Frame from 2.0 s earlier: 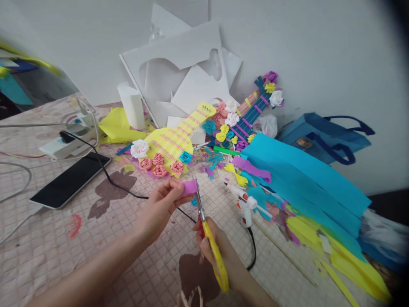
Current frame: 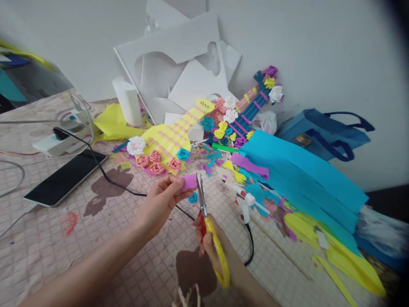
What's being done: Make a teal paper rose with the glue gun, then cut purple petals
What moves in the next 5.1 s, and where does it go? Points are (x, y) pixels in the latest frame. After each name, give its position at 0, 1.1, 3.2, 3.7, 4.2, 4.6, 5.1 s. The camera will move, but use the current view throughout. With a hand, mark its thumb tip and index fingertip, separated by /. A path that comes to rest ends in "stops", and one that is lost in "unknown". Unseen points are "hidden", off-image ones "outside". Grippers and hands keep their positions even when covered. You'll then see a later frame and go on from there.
scissors with yellow and red handles: (206, 217) (205, 216) (199, 222) (199, 221) (219, 212) (231, 246) (248, 223)
purple paper piece: (190, 182) (192, 184) (190, 184) (190, 184) (179, 184) (184, 188) (195, 196)
small purple paper square: hidden hidden (196, 181) (196, 181) (199, 209) stops
left hand: (185, 180)/(181, 186) (187, 182)/(184, 188) (187, 182)/(184, 189) (188, 180)/(185, 188) (183, 180)/(177, 185) (187, 186)/(181, 191) (198, 194)/(191, 199)
right hand: (200, 230)/(194, 230) (199, 232)/(197, 234) (190, 235)/(192, 236) (190, 237)/(192, 239) (215, 224)/(215, 225) (240, 261)/(238, 242) (249, 227)/(253, 219)

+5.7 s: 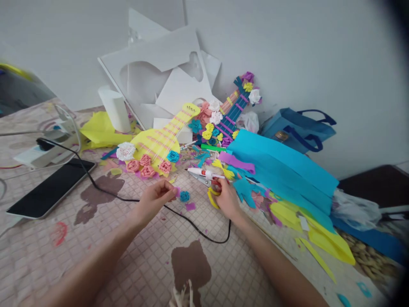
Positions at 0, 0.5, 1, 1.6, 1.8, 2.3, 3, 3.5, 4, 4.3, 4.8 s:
scissors with yellow and red handles: (212, 186) (238, 192) (238, 195) stops
purple paper piece: (176, 192) (188, 199) (205, 206) (200, 208) (198, 207) (198, 213) (203, 216) (206, 220) (204, 226) (205, 224) (207, 218)
left hand: (181, 190)/(175, 196) (191, 197)/(184, 202) (209, 203)/(201, 208) (203, 206)/(196, 210) (201, 205)/(194, 209) (203, 211)/(195, 214) (203, 211)/(200, 213) (211, 225)/(207, 220) (199, 212)/(194, 225) (205, 219)/(201, 225) (209, 221)/(206, 215)
right hand: (213, 191)/(214, 183) (239, 198)/(243, 191) (232, 202)/(228, 199) (229, 195)/(217, 202) (236, 205)/(228, 200) (272, 184)/(262, 195) (207, 216)/(210, 220) (208, 220)/(211, 225) (206, 226)/(211, 230) (205, 227)/(211, 230) (216, 212)/(211, 221)

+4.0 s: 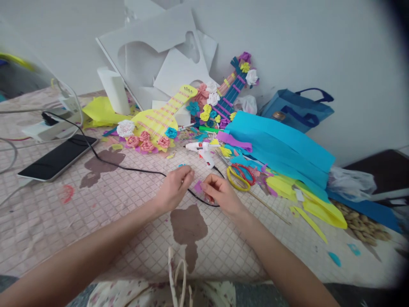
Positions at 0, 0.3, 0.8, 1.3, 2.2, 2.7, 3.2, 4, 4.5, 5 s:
left hand: (195, 173)/(190, 185) (200, 179)/(197, 186) (204, 181)/(201, 178) (198, 184)/(203, 182) (204, 188)/(205, 186) (205, 185)/(203, 186) (202, 179)/(199, 174) (204, 187)/(199, 188) (203, 185)/(200, 187) (205, 187)/(201, 183)
right hand: (201, 185)/(206, 191) (200, 186)/(206, 191) (211, 173)/(206, 184) (208, 178)/(209, 182) (207, 178)/(209, 183) (210, 175)/(207, 184) (205, 179)/(206, 186) (206, 178)/(206, 185) (211, 172)/(204, 185) (204, 180)/(206, 185)

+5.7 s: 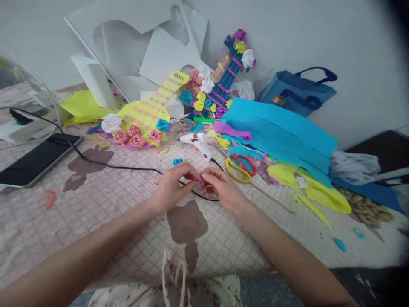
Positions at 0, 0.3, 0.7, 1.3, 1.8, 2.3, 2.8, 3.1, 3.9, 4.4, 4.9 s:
left hand: (195, 182)/(199, 182) (200, 180)/(198, 181) (200, 179)/(196, 176) (200, 181)/(196, 172) (200, 177)/(196, 180) stops

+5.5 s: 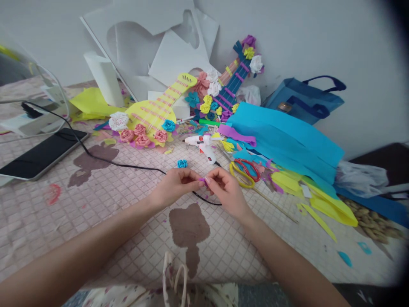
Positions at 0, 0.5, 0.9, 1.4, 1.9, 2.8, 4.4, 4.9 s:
scissors with yellow and red handles: (235, 165) (235, 165) (235, 165) (235, 165) (235, 165) (235, 165) (229, 173) (201, 183)
purple paper piece: (203, 181) (203, 181) (204, 181) (202, 182) (203, 180) (202, 179) (188, 152) (183, 150)
left hand: (205, 184)/(203, 185) (204, 181)/(201, 184) (203, 181)/(199, 185) (204, 183)/(199, 186) (204, 183)/(200, 185) (202, 179)/(198, 182) (188, 150)/(185, 157) (182, 148)/(180, 155)
right hand: (207, 179)/(209, 183) (207, 179)/(209, 184) (207, 180)/(208, 185) (205, 181)/(207, 185) (207, 180)/(208, 184) (202, 184)/(206, 186) (228, 191)/(226, 174) (198, 205)/(200, 200)

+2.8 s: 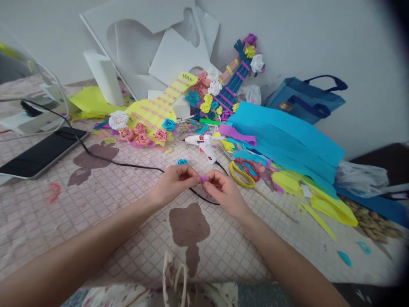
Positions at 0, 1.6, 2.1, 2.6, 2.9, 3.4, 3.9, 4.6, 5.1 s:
scissors with yellow and red handles: (235, 165) (229, 172) (202, 183) (199, 183) (199, 183) (199, 184) (198, 184) (250, 170) (250, 171)
purple paper piece: (203, 178) (189, 151) (184, 149) (182, 148) (181, 148) (182, 148) (182, 148) (187, 159) (203, 186)
left hand: (203, 179)/(198, 182) (188, 149)/(185, 156) (182, 147)/(181, 154) (182, 146)/(181, 154) (181, 147)/(181, 154) (181, 146)/(181, 153) (181, 146)/(180, 154) (190, 157)/(186, 163) (205, 186)/(202, 189)
right hand: (202, 183)/(206, 186) (228, 191)/(226, 174) (199, 205)/(200, 200) (195, 205)/(202, 202) (195, 206)/(202, 202) (196, 204)/(203, 202) (196, 202)/(201, 201) (246, 177)/(249, 174) (224, 176)/(220, 177)

